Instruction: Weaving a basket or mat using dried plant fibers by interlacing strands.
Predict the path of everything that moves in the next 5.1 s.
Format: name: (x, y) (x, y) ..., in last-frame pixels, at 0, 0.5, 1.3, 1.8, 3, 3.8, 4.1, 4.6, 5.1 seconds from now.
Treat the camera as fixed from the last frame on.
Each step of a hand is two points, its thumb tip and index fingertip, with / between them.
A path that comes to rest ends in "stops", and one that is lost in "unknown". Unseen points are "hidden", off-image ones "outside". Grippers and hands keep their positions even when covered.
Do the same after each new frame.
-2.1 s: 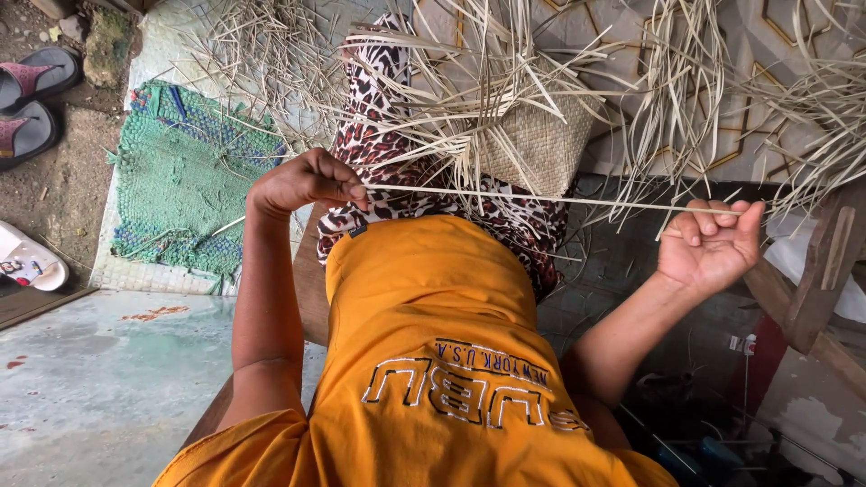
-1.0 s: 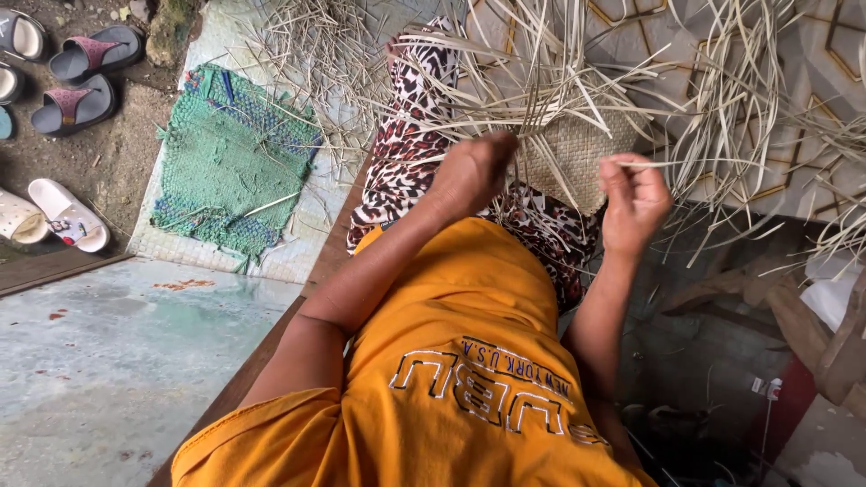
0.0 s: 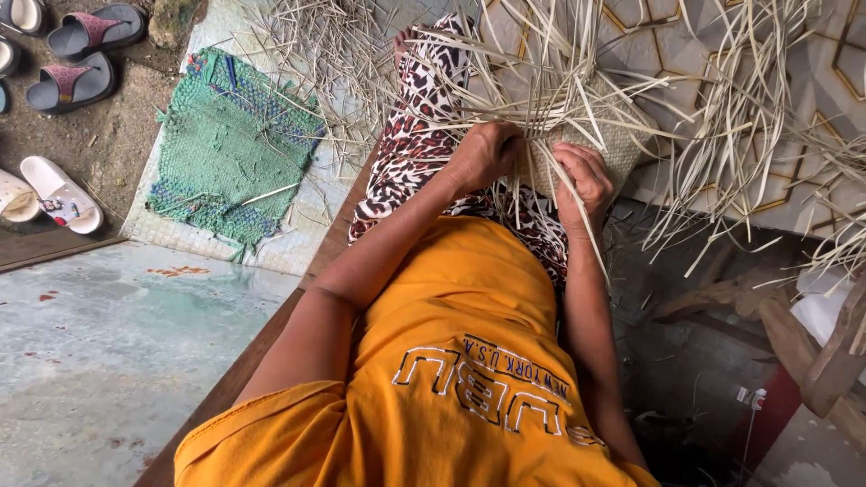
partly woven straw basket: (575, 138) (576, 138) (574, 139) (575, 139) (577, 141) (578, 145) (590, 147) stops
long dried fiber strand: (579, 204) (583, 201) (595, 183) (577, 199) (562, 201) (576, 208) (563, 213) (580, 209) (567, 221)
left hand: (518, 146)/(520, 143) (520, 144)/(523, 143) (513, 148)/(517, 148) (515, 150)/(523, 157) (514, 151)/(523, 152) (521, 151)/(532, 151) (533, 161)/(535, 160) (540, 170)/(537, 172) (539, 165)/(535, 168)
right hand: (561, 150)/(554, 156) (556, 148)/(551, 154) (548, 143)/(549, 144) (529, 161)/(531, 144) (518, 149)/(523, 144) (537, 151)/(535, 150) (545, 167)/(541, 167) (551, 157)/(545, 158) (553, 175)/(549, 176)

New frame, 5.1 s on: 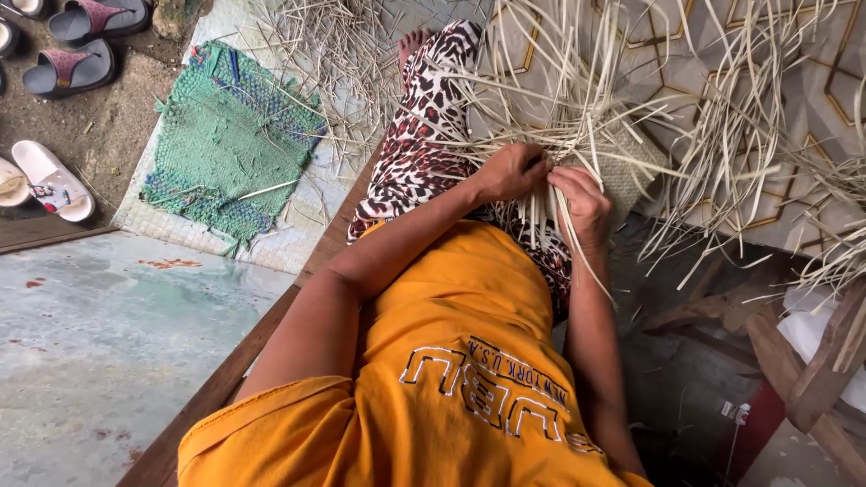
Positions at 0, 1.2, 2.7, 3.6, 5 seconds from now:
long dried fiber strand: (570, 227) (585, 217) (631, 179) hidden hidden
right hand: (557, 182)/(554, 182) (566, 178)/(568, 171) (556, 179)/(555, 176) (570, 164)/(572, 159) (569, 172)/(570, 171)

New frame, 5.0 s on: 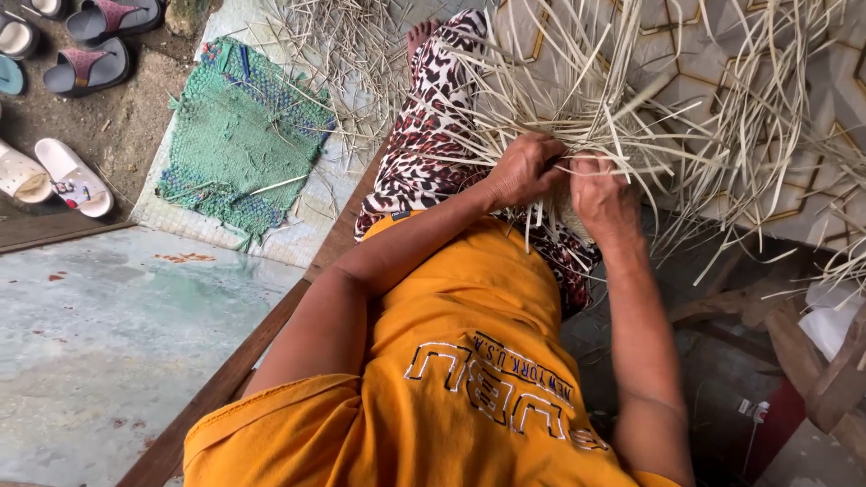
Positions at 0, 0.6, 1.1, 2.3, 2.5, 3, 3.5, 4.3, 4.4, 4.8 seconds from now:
partly woven straw basket: (590, 160) (594, 155) (595, 154) (598, 168) (600, 168) (610, 162) (609, 160) (601, 163) (601, 164) (607, 161)
left hand: (562, 166)/(559, 164) (554, 161)/(552, 165) (564, 149)/(555, 166) (563, 161)/(555, 172) (564, 156)/(554, 174) (572, 158)/(567, 153) (561, 157)/(566, 151) (556, 153)/(558, 147) (562, 155)/(556, 153) (562, 138)/(549, 151)
right hand: (576, 166)/(578, 166) (560, 146)/(569, 135) (563, 161)/(567, 162) (574, 134)/(572, 126) (576, 123)/(576, 108) (591, 153)/(584, 145) (573, 152)/(572, 149) (567, 158)/(567, 152) (559, 161)/(562, 155) (553, 160)/(553, 146)

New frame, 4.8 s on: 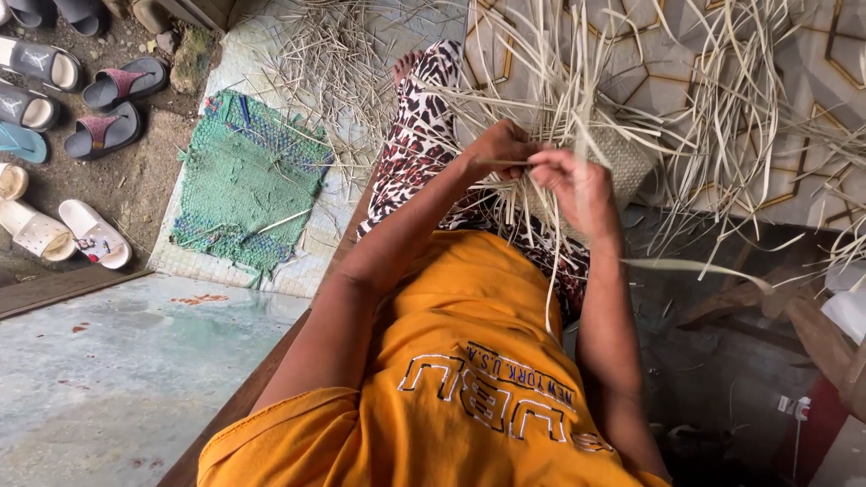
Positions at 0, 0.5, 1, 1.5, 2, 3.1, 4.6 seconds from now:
left hand: (543, 148)/(532, 162) (533, 163)/(530, 168) (529, 171)/(531, 180) (526, 177)/(533, 178) (524, 178)/(529, 174) (528, 168)/(532, 167) (530, 179)/(530, 182)
right hand: (532, 171)/(531, 158) (561, 176)/(568, 162) (556, 175)/(541, 166) (538, 164)/(545, 165) (534, 162)/(543, 162) (537, 171)/(541, 171) (545, 180)/(541, 180)

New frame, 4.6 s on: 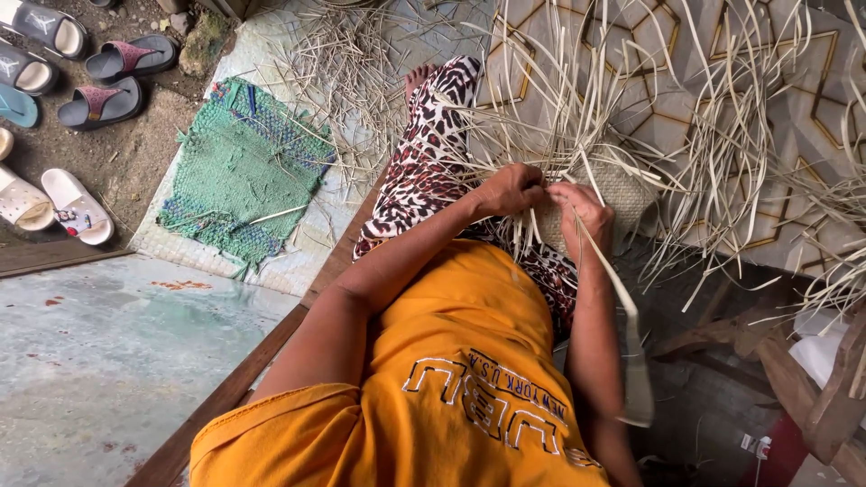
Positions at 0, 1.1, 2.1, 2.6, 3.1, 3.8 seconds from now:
left hand: (540, 194)/(539, 197) (551, 194)/(544, 198) (555, 191)/(549, 194) (556, 187)/(545, 193) (562, 169)/(538, 191) (561, 184)/(550, 199)
right hand: (555, 197)/(551, 196) (558, 182)/(559, 179) (571, 171)/(575, 174) (560, 193)/(559, 191) (540, 217)/(537, 212) (577, 185)/(591, 166)

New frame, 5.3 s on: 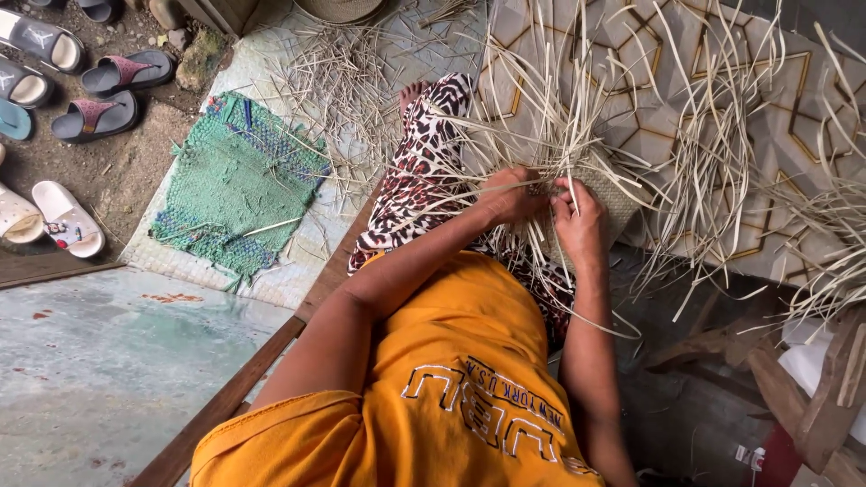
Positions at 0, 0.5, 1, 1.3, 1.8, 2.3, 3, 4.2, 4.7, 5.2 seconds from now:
partly woven straw basket: (585, 192) (583, 195) (581, 199) (582, 199) (580, 206) (575, 210) (572, 209) (587, 197) stops
left hand: (543, 200)/(537, 193) (539, 198)/(531, 188) (538, 204)/(531, 186) (538, 205)/(532, 180) (544, 201)/(536, 173) (550, 197)/(539, 194) (553, 191)/(534, 199) (525, 200)/(533, 198) (535, 196)/(534, 196) (529, 203)/(526, 204)
right hand: (556, 201)/(558, 183) (554, 200)/(558, 178) (550, 199)/(547, 194) (551, 201)/(554, 196) (556, 201)/(556, 200) (557, 202)/(565, 181) (584, 215)/(580, 180) (546, 215)/(542, 237) (547, 220)/(544, 240) (536, 219)/(539, 242)

